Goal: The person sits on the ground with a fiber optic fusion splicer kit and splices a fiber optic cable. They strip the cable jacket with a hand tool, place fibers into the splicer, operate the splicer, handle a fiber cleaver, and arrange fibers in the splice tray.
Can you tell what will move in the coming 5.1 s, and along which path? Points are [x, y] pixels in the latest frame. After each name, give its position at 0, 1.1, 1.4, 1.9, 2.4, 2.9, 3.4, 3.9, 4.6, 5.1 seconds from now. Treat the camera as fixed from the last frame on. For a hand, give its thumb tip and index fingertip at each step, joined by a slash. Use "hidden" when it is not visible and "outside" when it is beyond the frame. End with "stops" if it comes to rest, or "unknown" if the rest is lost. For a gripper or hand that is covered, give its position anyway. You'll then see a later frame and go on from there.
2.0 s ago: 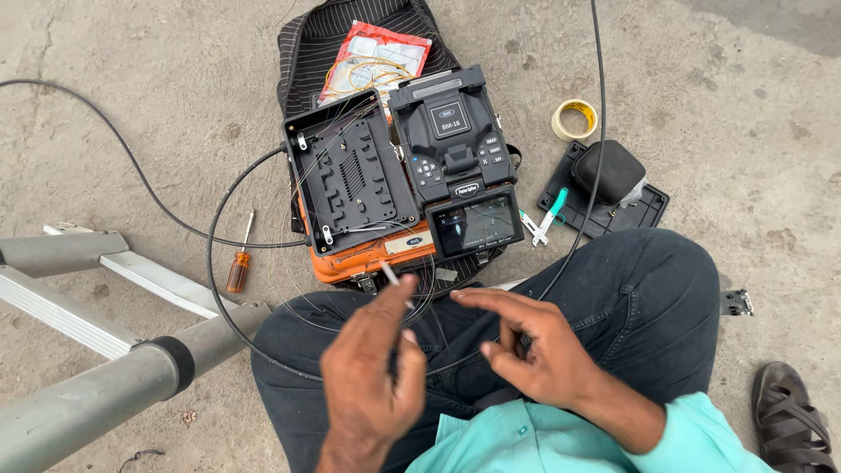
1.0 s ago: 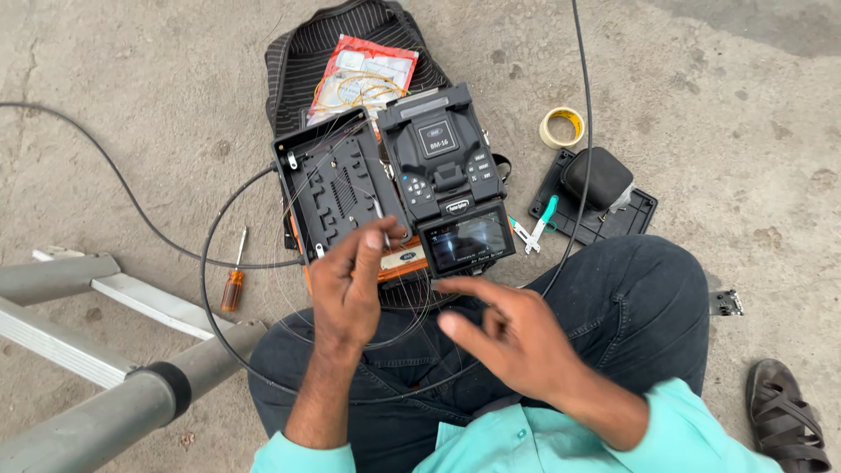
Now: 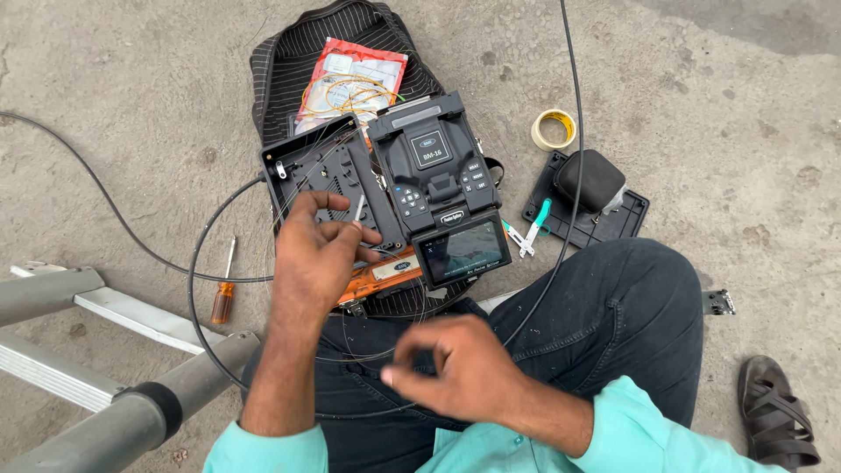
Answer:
optical fiber with clear splice sleeve: [359, 209] [374, 178] [377, 171] [379, 169] [388, 163] [391, 159] [396, 157] [409, 144] [409, 144] [416, 141]
black fusion splicer wind cover: [430, 152] [430, 152] [428, 149] [447, 197] [457, 204] stops
left hand: [353, 223]/[346, 204] [360, 184]/[363, 175] [364, 180]/[363, 170] [365, 177]/[366, 165] [373, 174]/[374, 161] [376, 170]/[378, 154] [383, 170]/[383, 154] [388, 160]/[388, 144] [389, 158]/[391, 140] [399, 154]/[402, 135]
right hand: [393, 374]/[401, 362] [416, 322]/[432, 288] [429, 176]/[415, 112] [470, 238]/[443, 186] [419, 173]/[413, 150] [450, 157]/[443, 127] [447, 126]/[444, 110] [460, 151]/[457, 125] [459, 150]/[457, 136] [454, 149]/[454, 134]

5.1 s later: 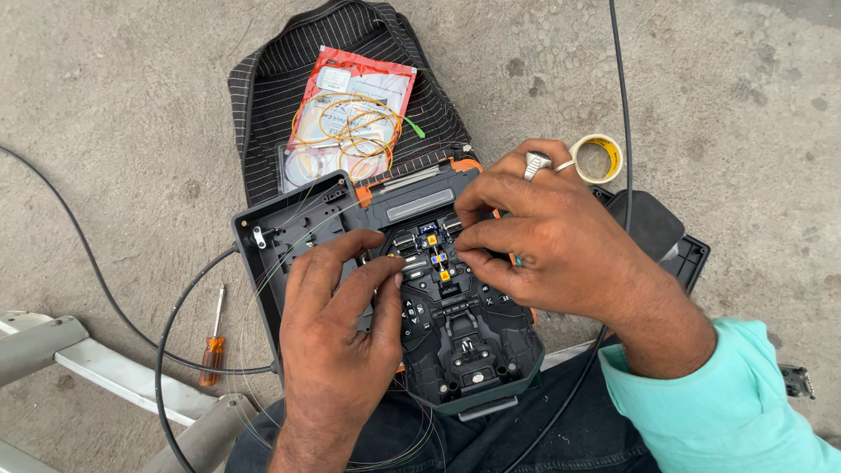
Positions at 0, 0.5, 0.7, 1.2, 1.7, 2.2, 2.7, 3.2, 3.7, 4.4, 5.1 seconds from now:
optical fiber with clear splice sleeve: [415, 264] [432, 259] [433, 258] [433, 256] [424, 254] [437, 230] [439, 226] [473, 221] [519, 174] [543, 216] [484, 251]
fusion splicer heater lid: [419, 205] [419, 205] [419, 205] [419, 205] [419, 205] [424, 189] [416, 165] stops
left hand: [392, 281]/[395, 259] [409, 276]/[414, 252] [412, 273]/[415, 250] [410, 271]/[413, 250] [387, 246]/[390, 209] [360, 232]/[368, 200] [372, 274]/[350, 229] [352, 233]/[353, 236] [339, 139]/[348, 144] [457, 107]/[453, 120] [417, 119]/[413, 127]
right hand: [468, 271]/[468, 256] [457, 274]/[454, 257] [454, 272]/[453, 257] [460, 269]/[459, 251] [467, 254]/[460, 236] [477, 235]/[474, 215] [479, 227]/[473, 210] [507, 218]/[498, 201] [540, 181]/[534, 169] [570, 214]/[564, 198] [512, 235]/[507, 226]

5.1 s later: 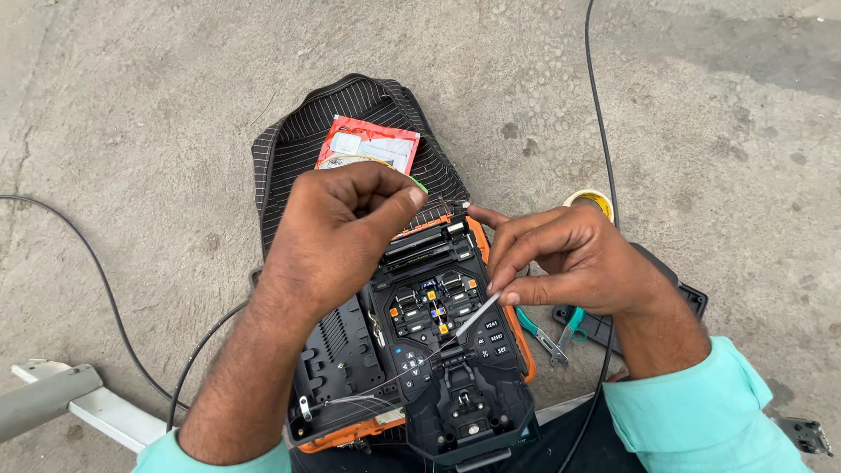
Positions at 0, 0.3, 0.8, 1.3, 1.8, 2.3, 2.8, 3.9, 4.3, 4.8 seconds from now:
optical fiber with clear splice sleeve: [478, 314] [473, 326] [485, 353] [486, 348] [468, 323] [455, 303] [451, 293] [422, 262] hidden hidden
fusion splicer heater lid: [420, 239] [420, 239] [420, 239] [420, 239] [418, 262] [423, 251] stops
left hand: [416, 199]/[414, 203] [418, 207]/[416, 212] [414, 221]/[413, 223] [357, 264]/[353, 264] [376, 308]/[374, 273] [366, 283]/[363, 254] [383, 332]/[386, 333] [362, 290]/[365, 301] [357, 294]/[358, 300] [179, 377]/[152, 346]
right hand: [503, 300]/[498, 292] [504, 312]/[496, 302] [517, 335]/[507, 325] [518, 330]/[509, 320] [508, 318]/[497, 304] [496, 300]/[486, 286] [492, 295]/[483, 278] [495, 243]/[496, 245] [494, 243]/[493, 240] [509, 246]/[485, 211]

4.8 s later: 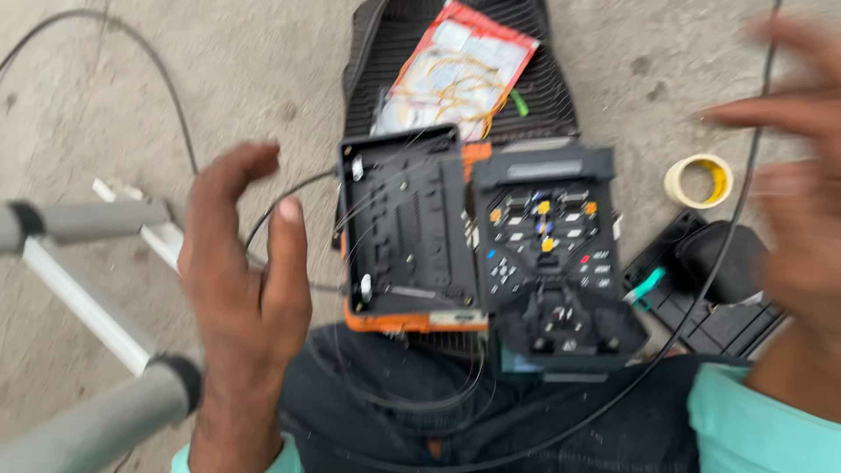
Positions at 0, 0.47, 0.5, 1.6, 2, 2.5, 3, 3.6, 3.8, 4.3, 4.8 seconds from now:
left hand: [295, 209]/[277, 168] [363, 410]/[362, 390] [376, 418]/[373, 395] outside [385, 384]/[382, 363] [445, 412]/[451, 399] outside/[461, 464] outside/[523, 389] [530, 450]/[473, 369] outside outside

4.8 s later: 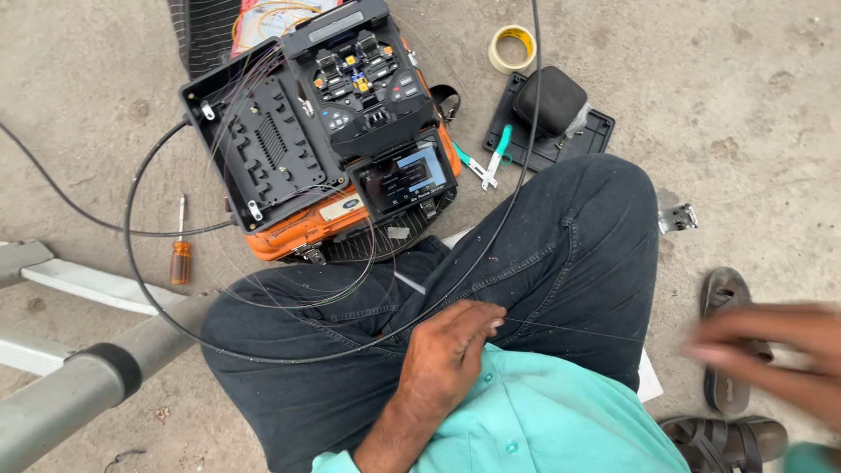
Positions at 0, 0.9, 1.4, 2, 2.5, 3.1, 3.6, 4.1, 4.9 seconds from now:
thin optical fiber strand: [565, 328] [584, 356] [592, 315] [588, 299] [588, 303] [560, 323] [564, 325] [570, 348] [569, 340]
dark green-handled fiber stripper: hidden hidden [685, 339] [663, 317] [612, 325] [594, 319] [600, 323] [612, 319] [714, 302]
left hand: [483, 327]/[499, 310] [566, 357]/[568, 342] [546, 332]/[546, 327] [552, 316]/[555, 310] [567, 329]/[562, 320] [552, 329]/[549, 327] [557, 334]/[554, 336] [566, 359]/[556, 366] [547, 349]/[544, 351]
right hand: [653, 356]/[644, 347] [612, 358]/[609, 349] [747, 210]/[733, 243] [652, 305]/[658, 287] [592, 344]/[574, 331] [566, 337]/[557, 325] [558, 334]/[573, 328] [562, 324]/[581, 320] [609, 348]/[651, 306]

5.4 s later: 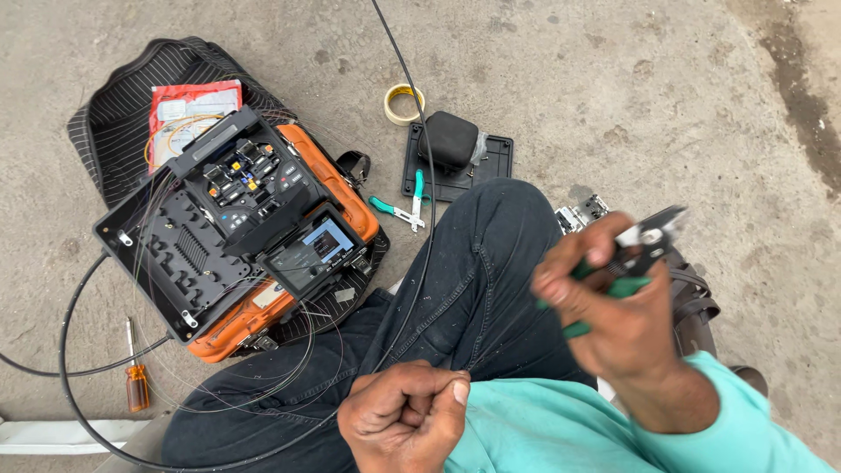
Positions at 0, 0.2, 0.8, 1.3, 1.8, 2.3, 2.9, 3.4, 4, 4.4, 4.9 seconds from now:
thin optical fiber strand: [488, 356] [480, 348] [464, 330] [469, 304] [456, 360] [462, 357] [461, 352] [455, 349] [449, 346] hidden hidden
dark green-handled fiber stripper: [620, 267] [570, 315] [568, 322] stops
silver fiber cleaver: [581, 215] [581, 215] [583, 212] [608, 193] [468, 306] [468, 325] [473, 327] [467, 318] [459, 318] [457, 317] [464, 307]
left hand: [461, 380]/[457, 382] [453, 373]/[448, 362] [420, 355]/[418, 339] [436, 332]/[426, 317] [452, 383]/[438, 364] [450, 381]/[444, 362] [457, 381]/[451, 366] [446, 375]/[418, 347] [437, 356]/[417, 334] [437, 362]/[438, 331] [430, 341]/[423, 274]
right hand: [548, 291]/[590, 266] [521, 330]/[540, 292] [551, 215]/[579, 198] [617, 216]/[601, 153] [496, 338]/[462, 266] [490, 372]/[463, 279] [493, 370]/[471, 285] [478, 346]/[463, 287] [488, 366]/[456, 277] [485, 370]/[453, 276] [486, 348]/[463, 265]

